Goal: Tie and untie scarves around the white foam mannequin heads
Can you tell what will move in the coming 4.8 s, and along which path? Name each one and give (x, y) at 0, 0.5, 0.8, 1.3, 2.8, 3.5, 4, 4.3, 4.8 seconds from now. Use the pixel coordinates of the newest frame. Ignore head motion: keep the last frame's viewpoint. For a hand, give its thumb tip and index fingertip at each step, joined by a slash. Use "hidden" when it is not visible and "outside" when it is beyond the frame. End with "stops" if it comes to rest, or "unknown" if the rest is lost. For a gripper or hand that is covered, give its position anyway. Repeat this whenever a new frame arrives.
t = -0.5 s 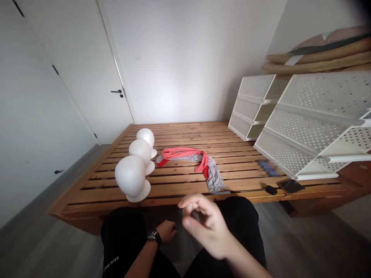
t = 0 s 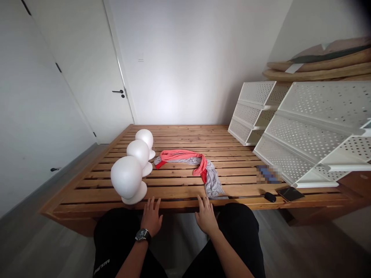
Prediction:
left hand: (159, 216)/(159, 200) (160, 223)/(160, 203) stops
right hand: (199, 213)/(199, 197) (195, 222)/(197, 200) (196, 217)/(196, 197) stops

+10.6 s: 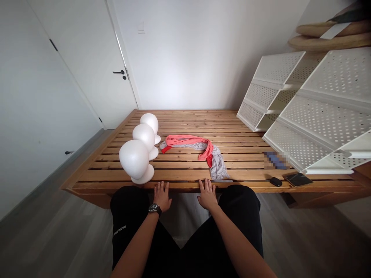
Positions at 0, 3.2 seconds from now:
coral pink scarf: (191, 140) (193, 131)
left hand: (170, 199)/(167, 183) (178, 119)/(177, 121)

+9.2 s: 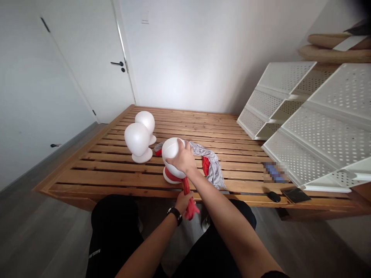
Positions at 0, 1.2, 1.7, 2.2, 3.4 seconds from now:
white foam mannequin head: (174, 158) (237, 133) stops
coral pink scarf: (187, 188) (238, 153) stops
left hand: (195, 187)/(194, 191) (182, 193)/(184, 178) (175, 185)/(173, 172) (148, 151)/(134, 148) unknown
right hand: (167, 159)/(179, 138) (233, 129)/(248, 120) (237, 130)/(249, 127) (223, 189)/(227, 185) (221, 186)/(221, 183)

